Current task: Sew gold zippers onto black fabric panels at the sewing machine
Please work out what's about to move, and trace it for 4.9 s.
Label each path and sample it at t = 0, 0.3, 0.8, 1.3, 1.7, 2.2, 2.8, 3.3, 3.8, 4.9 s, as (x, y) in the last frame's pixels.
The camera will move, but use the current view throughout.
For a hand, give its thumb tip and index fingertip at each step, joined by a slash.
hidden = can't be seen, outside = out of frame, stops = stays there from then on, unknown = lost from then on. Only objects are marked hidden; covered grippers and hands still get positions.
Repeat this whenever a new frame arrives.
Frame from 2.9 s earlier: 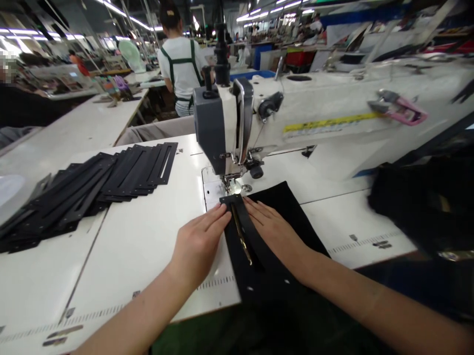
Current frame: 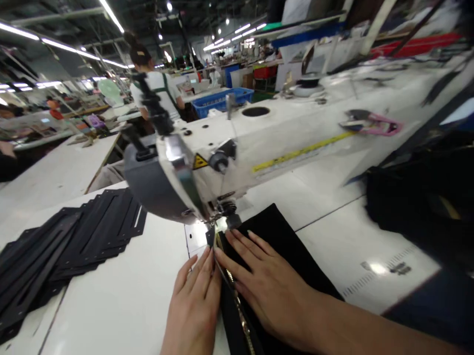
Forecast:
black slotted fabric strip: (234, 301) (234, 294) (236, 289) (235, 283) (233, 280) (234, 286) (237, 279) (231, 283) (234, 278) (225, 248)
black fabric panel with gold zipper: (276, 266) (277, 265) (276, 269) (272, 263) (270, 260) (271, 263) (271, 258) (273, 262) (276, 261) (261, 230)
left hand: (216, 286)/(224, 264) (210, 285)/(227, 263) (212, 281)/(228, 259) (211, 261)/(220, 244) (212, 259)/(221, 243) (213, 259)/(223, 243) (214, 250)/(222, 238) (209, 265)/(223, 253) (214, 272)/(226, 261) (208, 256)/(219, 240)
right hand: (238, 279)/(214, 252) (235, 286)/(219, 248) (237, 283)/(225, 242) (231, 265)/(213, 241) (234, 261)/(214, 241) (233, 261)/(214, 238) (229, 262)/(213, 238) (253, 352)/(238, 337) outside/(242, 341) (232, 270)/(224, 262)

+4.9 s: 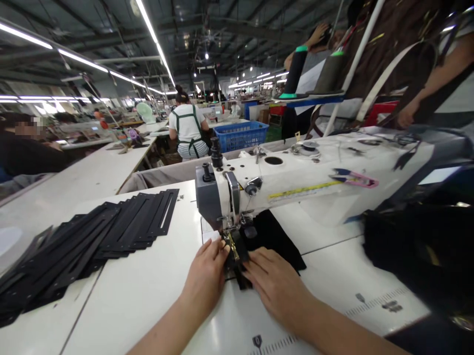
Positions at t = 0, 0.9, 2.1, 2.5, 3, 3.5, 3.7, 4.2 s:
black slotted fabric strip: (238, 254) (240, 255) (237, 251) (234, 245) (232, 242) (232, 240) (231, 240) (227, 239)
black fabric panel with gold zipper: (270, 245) (271, 240) (269, 235) (265, 228) (264, 229) (263, 225) stops
left hand: (223, 260)/(234, 248) (232, 264)/(238, 259) (231, 262)/(236, 258) (227, 251)/(234, 245) (223, 258)/(233, 252) (225, 252)/(233, 246) stops
right hand: (244, 272)/(237, 266) (241, 231)/(240, 234) (245, 266)/(231, 258) (241, 251)/(230, 247) (239, 255)/(234, 256) (239, 247)/(230, 246) (239, 247)/(231, 246) (235, 243)/(228, 241)

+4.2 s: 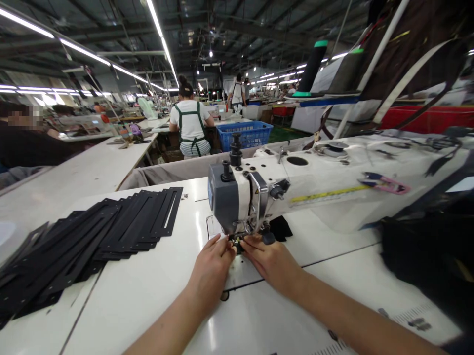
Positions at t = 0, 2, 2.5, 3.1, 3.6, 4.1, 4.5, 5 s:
black slotted fabric strip: (238, 244) (233, 251) (278, 254) (267, 240) (278, 233) stops
black fabric panel with gold zipper: (276, 230) (293, 256) (296, 290) (285, 284) (286, 286) stops
left hand: (234, 254)/(240, 253) (218, 247)/(231, 252) (286, 328)/(304, 300) (241, 260)/(245, 256) (234, 243)/(234, 248) (232, 244)/(235, 247) (237, 250)/(238, 250) (235, 255)/(240, 250)

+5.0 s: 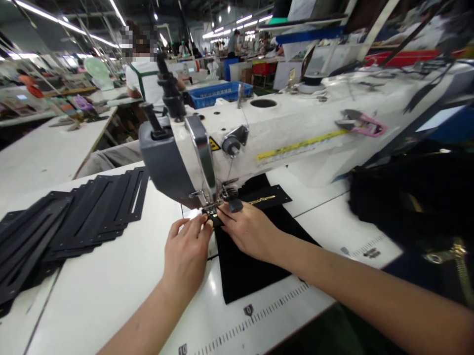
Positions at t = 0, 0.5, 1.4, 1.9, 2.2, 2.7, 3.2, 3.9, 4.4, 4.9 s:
black slotted fabric strip: (250, 201) (252, 200) (247, 197) (247, 194) (250, 193) (224, 278) (224, 277) (209, 250) (222, 231) (216, 270)
black fabric panel with gold zipper: (258, 251) (257, 248) (254, 240) (254, 241) (254, 240) (239, 265) (243, 273) (250, 294) (233, 262) (267, 254)
left hand: (208, 230)/(214, 223) (214, 227)/(215, 228) (207, 223)/(211, 225) (207, 221)/(211, 223) (205, 219)/(210, 222) (203, 270)/(211, 258) (199, 269)/(214, 250) (217, 252)/(212, 246) (213, 237)/(219, 233) (200, 293)/(220, 286)
right hand: (224, 225)/(217, 215) (226, 221)/(221, 217) (224, 218)/(217, 216) (221, 219)/(215, 220) (223, 218)/(216, 212) (251, 352)/(236, 299) outside/(223, 310) (240, 243)/(239, 245) outside/(167, 353) (259, 207)/(260, 208)

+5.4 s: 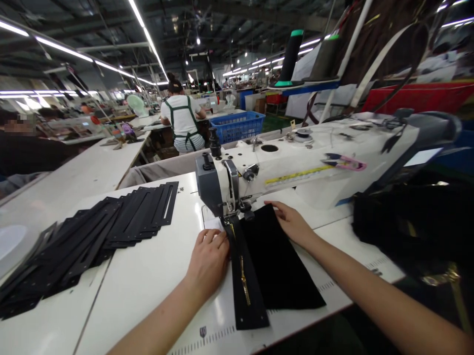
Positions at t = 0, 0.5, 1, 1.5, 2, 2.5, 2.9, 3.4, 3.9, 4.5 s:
black slotted fabric strip: (244, 274) (244, 272) (248, 273) (246, 273) (247, 273) (247, 269) (247, 265) (248, 261) (244, 258) (243, 255)
black fabric panel with gold zipper: (276, 260) (276, 260) (277, 262) (276, 261) (275, 260) (273, 258) (272, 252) (272, 247) (270, 238) (271, 243)
left hand: (227, 247)/(234, 243) (227, 247)/(233, 244) (229, 248)/(233, 243) (225, 245)/(230, 229) (229, 244)/(234, 236) (229, 243)/(233, 235) (229, 245)/(235, 236) (231, 246)/(235, 241) (230, 248)/(236, 242) (235, 285)/(246, 264)
right hand: (271, 212)/(262, 204) (271, 210)/(265, 214) (262, 206)/(264, 207) (241, 232)/(231, 225) (239, 231)/(233, 226) (239, 230)/(234, 226) (241, 233)/(234, 225) (245, 244)/(235, 229) (244, 250)/(234, 240) (256, 298)/(246, 274)

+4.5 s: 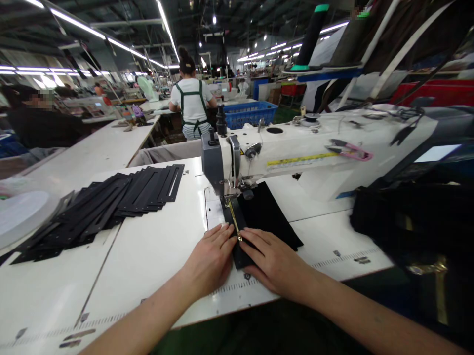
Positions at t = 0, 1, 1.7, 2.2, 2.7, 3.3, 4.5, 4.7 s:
black slotted fabric strip: (238, 231) (238, 229) (234, 221) (231, 213) (231, 213) (230, 212) (230, 209) (230, 207)
black fabric panel with gold zipper: (265, 223) (268, 221) (262, 211) (260, 205) (259, 205) (257, 203) (259, 200) (259, 199)
left hand: (228, 255)/(240, 239) (233, 248)/(240, 244) (227, 230)/(235, 227) (223, 217)/(233, 214) (222, 215)/(231, 211) (223, 216)/(230, 215) (228, 216)/(233, 215) (228, 213)/(233, 212)
right hand: (246, 267)/(239, 247) (245, 233)/(236, 218) (238, 218)/(231, 207) (234, 207)/(230, 206) (233, 206)/(228, 202) (237, 200)/(234, 200) (239, 219)/(230, 212) (237, 216)/(229, 210)

